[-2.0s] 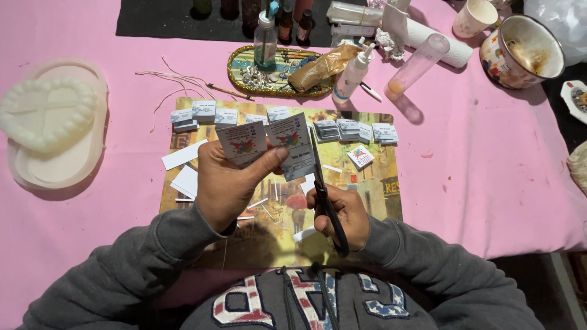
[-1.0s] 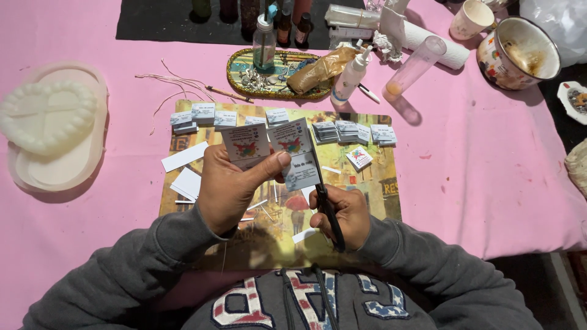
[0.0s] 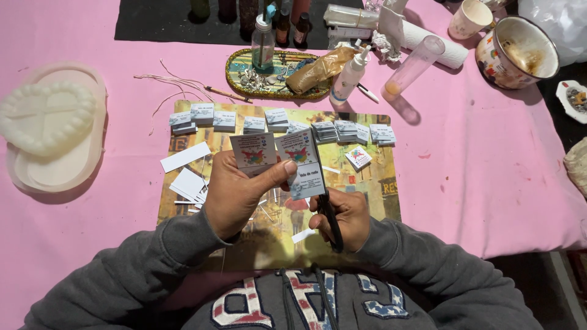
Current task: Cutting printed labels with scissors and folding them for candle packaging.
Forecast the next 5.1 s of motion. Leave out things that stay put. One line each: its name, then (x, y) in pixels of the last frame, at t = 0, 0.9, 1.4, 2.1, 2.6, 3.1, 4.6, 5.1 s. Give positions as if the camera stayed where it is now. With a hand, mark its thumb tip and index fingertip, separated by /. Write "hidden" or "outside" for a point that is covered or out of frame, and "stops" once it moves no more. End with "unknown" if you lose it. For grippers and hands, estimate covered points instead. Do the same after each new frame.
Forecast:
black-handled scissors: (325, 199) (347, 194) (330, 197) (331, 196) (330, 194) (331, 194) (316, 251) (322, 248)
printed paper label: (301, 163) (287, 168) (293, 171) (293, 172) (293, 171) (294, 172) (312, 179) (332, 173)
printed paper label: (254, 154) (251, 148) (258, 159) (261, 161) (260, 160) (259, 160) (302, 155) (292, 130)
left hand: (289, 168)/(292, 163) (277, 166)/(276, 151) (285, 168)/(285, 160) (287, 171)/(289, 162) (286, 170)/(289, 163) (286, 173)/(288, 165) (313, 168)/(307, 158) (304, 133)/(302, 132)
right hand: (307, 217)/(306, 206) (358, 228)/(336, 203) (340, 236)/(320, 214) (338, 232)/(320, 214) (330, 227)/(324, 211) (324, 224)/(326, 212) (344, 263)/(329, 238) (349, 259)/(331, 233)

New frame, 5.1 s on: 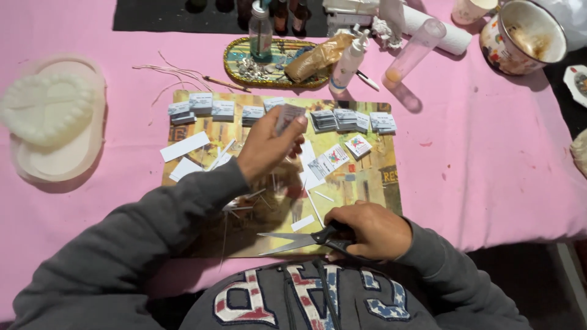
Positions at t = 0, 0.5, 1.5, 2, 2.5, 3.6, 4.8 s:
black-handled scissors: (320, 238) (343, 197) (321, 192) stops
printed paper label: (290, 120) (273, 138) (291, 140) (295, 146) stops
left hand: (301, 123)/(300, 122) (273, 143)/(281, 130) (284, 166)/(285, 140) (289, 171)/(291, 145) stops
right hand: (347, 249)/(329, 223) (354, 239)/(340, 206) (326, 230)/(305, 203) (323, 229)/(305, 204) (323, 228)/(305, 203) (322, 230)/(306, 204) (307, 219)/(310, 208)

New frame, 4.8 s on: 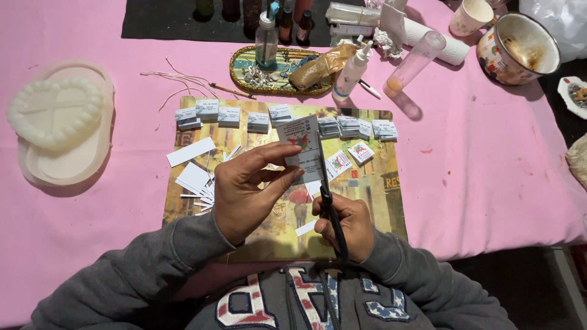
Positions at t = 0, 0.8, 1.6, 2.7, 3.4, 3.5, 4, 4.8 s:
black-handled scissors: (327, 197) (329, 200) (332, 204) (351, 209) (344, 199) stops
printed paper label: (302, 150) (308, 158) (313, 165) (302, 160) (305, 165) stops
left hand: (296, 175)/(299, 150) (301, 184)/(305, 158) (306, 189)/(311, 164) (294, 177)/(286, 137) (293, 173)/(300, 151) stops
right hand: (313, 223)/(315, 213) (315, 224)/(318, 218) (319, 225)/(320, 222) (362, 243)/(337, 223) (349, 233)/(331, 213) (348, 233)/(331, 213) (346, 230)/(331, 213) (340, 226)/(332, 215)

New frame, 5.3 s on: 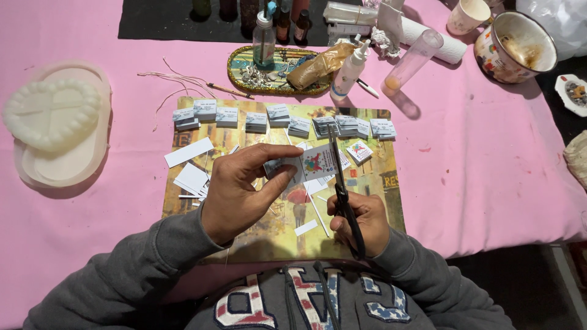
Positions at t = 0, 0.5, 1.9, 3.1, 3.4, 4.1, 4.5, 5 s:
black-handled scissors: (342, 196) (355, 194) (328, 202) (328, 198) (328, 198) (328, 197) (327, 197) (332, 218)
printed paper label: (303, 164) (292, 166) (285, 167) (289, 171) (289, 171) (289, 171) (289, 172) (283, 161)
left hand: (290, 175)/(300, 152) (287, 174)/(287, 136) (289, 170)/(291, 152) (294, 174)/(297, 158) (293, 175)/(297, 157) (293, 175)/(297, 157) (294, 176)/(298, 158) (282, 164)/(285, 133)
right hand: (333, 224)/(332, 215) (349, 224)/(338, 208) (332, 238)/(317, 218) (330, 232)/(316, 210) (328, 232)/(317, 215) (323, 227)/(319, 218) (318, 225)/(319, 218) (329, 241)/(337, 206)

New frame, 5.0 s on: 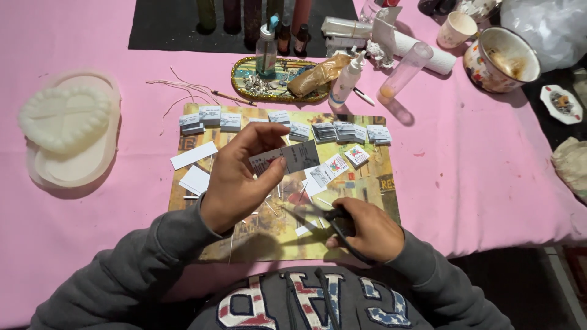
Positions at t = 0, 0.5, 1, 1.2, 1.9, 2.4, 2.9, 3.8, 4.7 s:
black-handled scissors: (330, 218) (305, 217) stops
printed paper label: (284, 160) (295, 160) (302, 154) (296, 156) (300, 158) (300, 157) (300, 158) (297, 157) hidden
left hand: (284, 163)/(286, 135) (291, 164)/(288, 148) (288, 166)/(293, 149) (285, 161)/(285, 143) (285, 162)/(289, 154) (287, 164)/(290, 154) (287, 164)/(290, 155) (284, 161)/(285, 155) (293, 171)/(290, 164)
right hand: (328, 241)/(335, 207) (318, 187)/(322, 163) (302, 169)/(295, 149) (301, 169)/(288, 159) (308, 162)/(304, 147) (307, 162)/(303, 148) (308, 162)/(304, 152) (304, 164)/(305, 153) (301, 174)/(301, 167)

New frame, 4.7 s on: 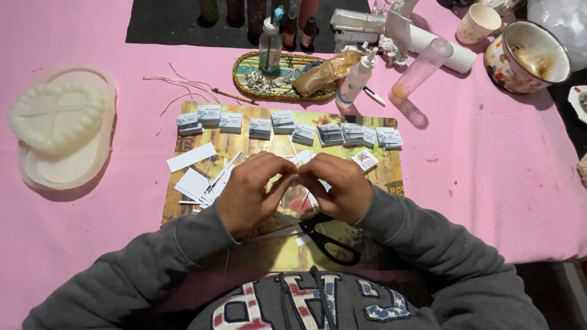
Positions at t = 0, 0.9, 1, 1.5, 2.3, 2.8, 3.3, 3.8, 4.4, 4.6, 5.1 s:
printed paper label: hidden (294, 178) (297, 179) (303, 183) (305, 189) (300, 186) (307, 176) (304, 176) (298, 171) (335, 139) (290, 169)
left hand: (293, 180)/(291, 172) (285, 172)/(282, 169) (287, 176)/(284, 173) (278, 173)/(276, 170) (294, 186)/(292, 182) (292, 172)/(297, 174) (300, 178)/(313, 176) (291, 179)/(313, 170) (302, 178)/(309, 170) (289, 167)/(285, 168) (282, 156)/(272, 158)
right hand: (303, 183)/(303, 176) (309, 174)/(310, 164) (309, 179)/(310, 174) (319, 180)/(324, 180) (316, 182)/(319, 182) (310, 177)/(304, 165) (316, 165)/(314, 160) (325, 157)/(320, 147) (318, 164)/(313, 150) (355, 132)/(346, 117) (336, 182)/(321, 166)

